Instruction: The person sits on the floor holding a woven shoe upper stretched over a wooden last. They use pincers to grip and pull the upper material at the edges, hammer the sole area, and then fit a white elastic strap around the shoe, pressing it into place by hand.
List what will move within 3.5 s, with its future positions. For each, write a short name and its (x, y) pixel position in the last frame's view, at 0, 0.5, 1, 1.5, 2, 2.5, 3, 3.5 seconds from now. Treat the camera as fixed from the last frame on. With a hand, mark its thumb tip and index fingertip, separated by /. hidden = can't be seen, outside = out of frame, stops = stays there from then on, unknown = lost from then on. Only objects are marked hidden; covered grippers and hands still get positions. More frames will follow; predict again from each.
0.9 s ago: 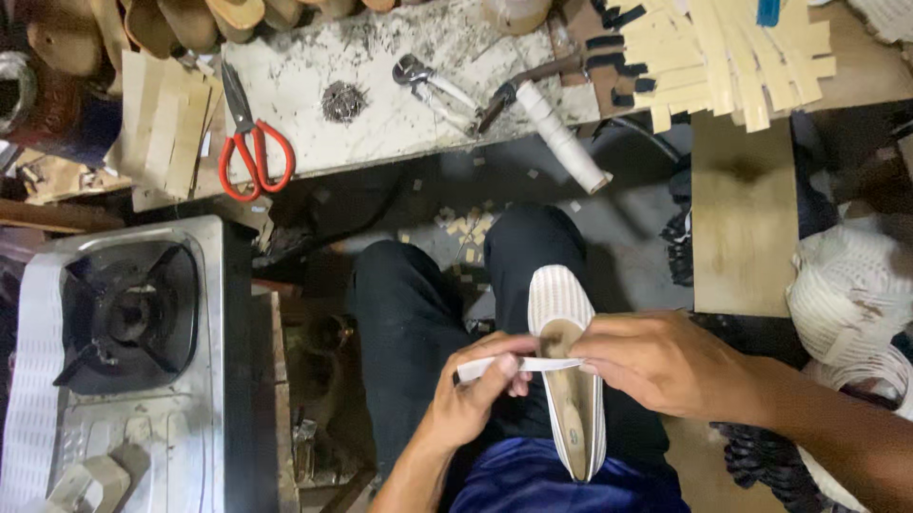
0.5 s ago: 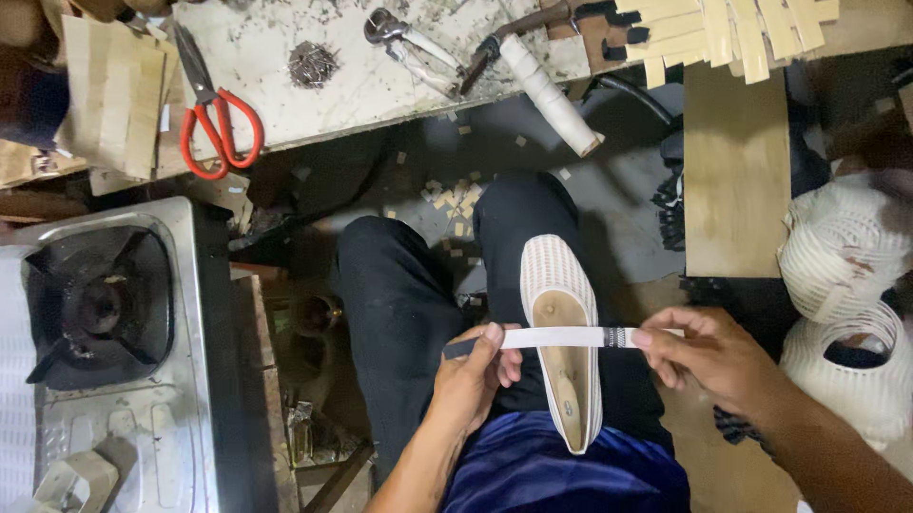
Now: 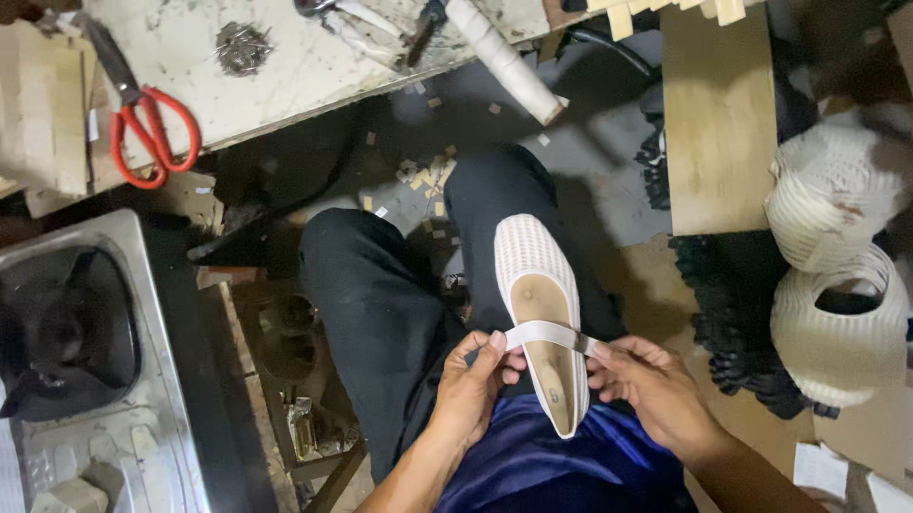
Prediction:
white woven shoe on wooden last: (542, 322) (545, 321) (455, 366) (408, 427) (380, 446) (379, 468) (406, 338) (456, 311)
white elastic strap: (546, 332) (545, 337) (470, 404) (436, 472) (428, 509) outside (451, 412) (510, 325)
left hand: (497, 338)/(504, 350) (502, 334)/(506, 347) (435, 372)/(450, 350) (422, 421)/(442, 407) (421, 442)/(449, 426) (435, 459)/(459, 454) (414, 371)/(419, 376) (481, 338)/(479, 348)
right hand: (607, 350)/(601, 355) (586, 350)/(585, 354) (531, 390)/(524, 387) (509, 444)/(502, 446) (498, 476)/(497, 465) (501, 512)/(475, 424) (509, 385)/(486, 306) (536, 306)/(519, 252)

